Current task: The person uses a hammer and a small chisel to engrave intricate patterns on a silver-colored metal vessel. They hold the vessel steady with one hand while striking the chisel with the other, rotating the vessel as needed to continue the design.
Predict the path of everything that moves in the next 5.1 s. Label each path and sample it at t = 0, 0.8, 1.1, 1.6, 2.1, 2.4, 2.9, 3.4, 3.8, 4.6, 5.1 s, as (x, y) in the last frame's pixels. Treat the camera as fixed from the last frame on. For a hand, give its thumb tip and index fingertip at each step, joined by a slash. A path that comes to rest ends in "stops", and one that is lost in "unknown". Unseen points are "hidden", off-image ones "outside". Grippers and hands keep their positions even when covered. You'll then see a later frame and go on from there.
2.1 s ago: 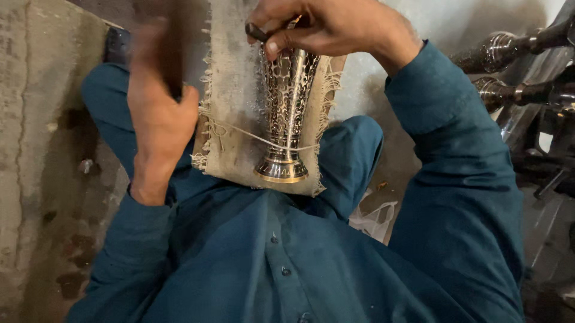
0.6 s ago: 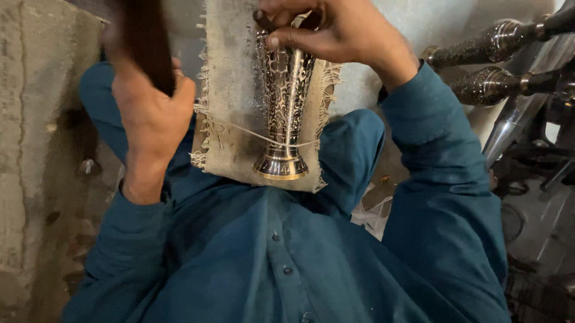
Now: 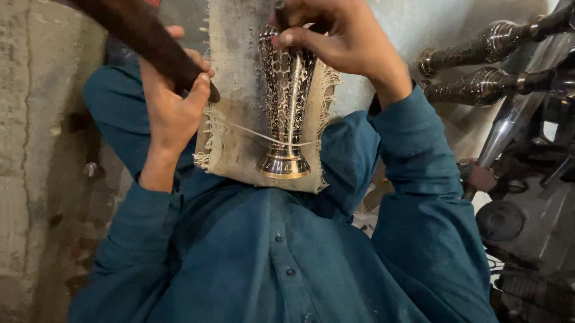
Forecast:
dark wooden mallet stick: (148, 38) (155, 46) (185, 40) (204, 35) (203, 27) (155, 32) (191, 24) (201, 26) (184, 29) (199, 15) (156, 30)
small metal chisel: (281, 18) (275, 26) (272, 28) (274, 29) (270, 24) (271, 26) (270, 28) (268, 31) (276, 23) (279, 20) (309, 26)
left hand: (204, 77)/(173, 40) (183, 76)/(147, 26) (179, 76)/(165, 13) (179, 75)/(177, 22) (171, 69)/(163, 13) (180, 61)/(157, 8) (172, 63)/(167, 7) (170, 63)/(167, 9) (190, 75)/(170, 21) (164, 56)/outside (206, 74)/(179, 31)
right hand: (285, 40)/(287, 28) (283, 48)/(279, 30) (280, 48)/(278, 38) (281, 48)/(280, 36) (279, 46)/(275, 31) (281, 45)/(273, 25) (277, 47)/(272, 26) (277, 46)/(277, 35) (282, 46)/(279, 27) (285, 37)/(285, 15) (305, 43)/(307, 23)

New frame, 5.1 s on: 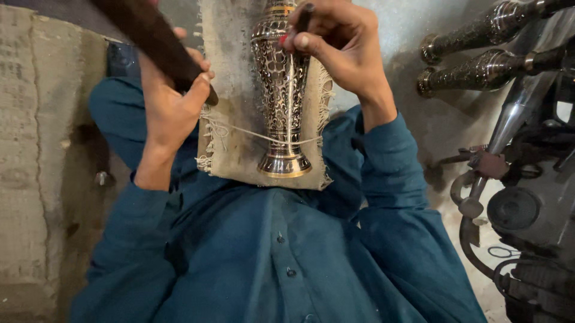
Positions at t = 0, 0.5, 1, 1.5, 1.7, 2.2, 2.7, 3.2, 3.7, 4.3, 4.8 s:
dark wooden mallet stick: (153, 38) (196, 45) (189, 14) (202, 11) (195, 19) (183, 18) (180, 13) (184, 12) (183, 15) (198, 18) (195, 4)
small metal chisel: (303, 22) (285, 30) (287, 30) (287, 28) (286, 27) (284, 28) (282, 28) (282, 29) (280, 32) (300, 33) (300, 34)
left hand: (204, 77)/(175, 37) (192, 85)/(173, 37) (186, 59)/outside (172, 52)/outside (169, 55)/(169, 4) (158, 38)/outside (160, 43)/outside (168, 44)/outside (152, 38)/outside (181, 55)/outside (190, 29)/outside
right hand: (300, 39)/(300, 18) (284, 48)/(282, 23) (283, 47)/(279, 21) (284, 46)/(285, 26) (285, 45)/(284, 20) (281, 43)/(279, 15) (282, 45)/(278, 21) (280, 47)/(275, 24) (278, 46)/(275, 20) (297, 47)/(301, 21) (292, 49)/(294, 25)

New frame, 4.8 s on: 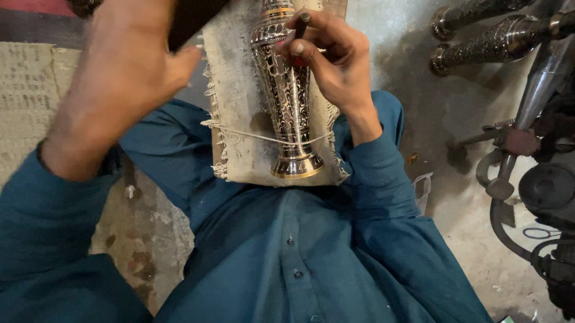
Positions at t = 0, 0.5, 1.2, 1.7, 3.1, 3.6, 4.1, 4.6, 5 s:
dark wooden mallet stick: (193, 16) (176, 2) (176, 40) (215, 45) (200, 20) (198, 15) (180, 12) (197, 8) (199, 17)
small metal chisel: (300, 30) (300, 30) (313, 36) (303, 40) (300, 39) (298, 38) (295, 38) (295, 38) (319, 47)
left hand: (191, 41)/outside (174, 23)/outside (222, 81)/(202, 55) (205, 82)/(191, 46) (151, 34)/(166, 13) (161, 37)/(165, 7) (167, 34)/outside (162, 38)/(167, 1) (175, 46)/outside
right hand: (294, 45)/(293, 20) (294, 46)/(297, 24) (304, 51)/(306, 29) (299, 53)/(304, 24) (296, 52)/(297, 25) (292, 53)/(296, 24) (291, 53)/(292, 34) (292, 53)/(291, 29) (308, 58)/(315, 37)

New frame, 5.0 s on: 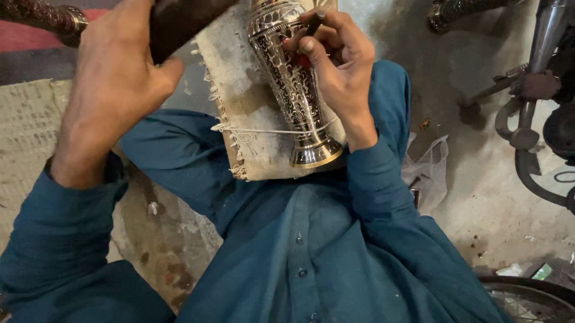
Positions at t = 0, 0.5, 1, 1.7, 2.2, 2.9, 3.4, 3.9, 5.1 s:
dark wooden mallet stick: (187, 20) (225, 9) (274, 93) (314, 162) (311, 158) (223, 18) (234, 8) outside (207, 5)
small metal chisel: (313, 27) (312, 33) (306, 38) (363, 99) (349, 71) (313, 38) (310, 42) (306, 42) (297, 36)
left hand: (169, 55)/outside (186, 34)/(173, 11) unknown
right hand: (304, 41)/(307, 18) (302, 43)/(310, 19) (300, 45)/(311, 20) (366, 102)/(373, 89) (342, 74)/(351, 58) (304, 47)/(310, 25) (300, 49)/(306, 32) (297, 50)/(311, 23) (289, 47)/(292, 21)

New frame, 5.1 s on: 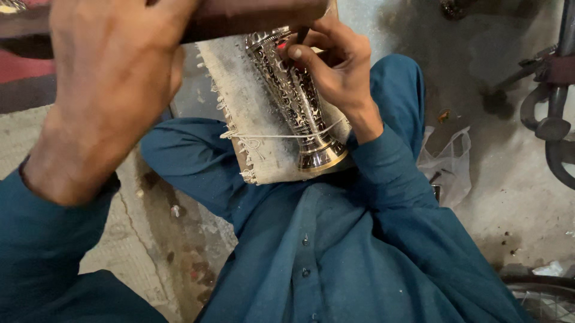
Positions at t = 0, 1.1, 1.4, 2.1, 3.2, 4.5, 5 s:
dark wooden mallet stick: (207, 20) (198, 6) (191, 6) outside (175, 99) outside outside
small metal chisel: (300, 38) (297, 34) (297, 34) (297, 33) outside (306, 6) (305, 3)
left hand: (165, 42)/outside (161, 37)/(159, 6) (171, 34)/outside (163, 34)/outside (207, 130)/(186, 111) (192, 13)/outside (175, 1)/outside
right hand: (293, 49)/(295, 23) (295, 52)/(301, 21) (293, 53)/(296, 23) (290, 47)/(288, 19) (317, 8)/outside (296, 11)/outside (294, 11)/outside

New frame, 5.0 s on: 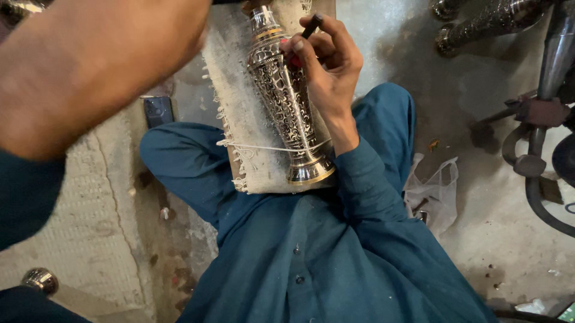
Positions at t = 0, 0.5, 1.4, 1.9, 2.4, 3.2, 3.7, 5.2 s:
dark wooden mallet stick: (225, 3) (268, 1) outside outside outside (193, 65) (208, 37) (204, 28)
small metal chisel: (308, 30) (305, 30) (302, 28) (293, 23) (307, 16) (300, 39) stops
left hand: (188, 19)/(179, 13) (178, 15)/(167, 12) outside unknown
right hand: (297, 37)/(304, 13) (295, 38)/(300, 12) (293, 37)/(297, 16) (284, 36)/(286, 14) (301, 21)/outside (294, 50)/(295, 21) (291, 49)/(296, 26) (290, 49)/(293, 26)

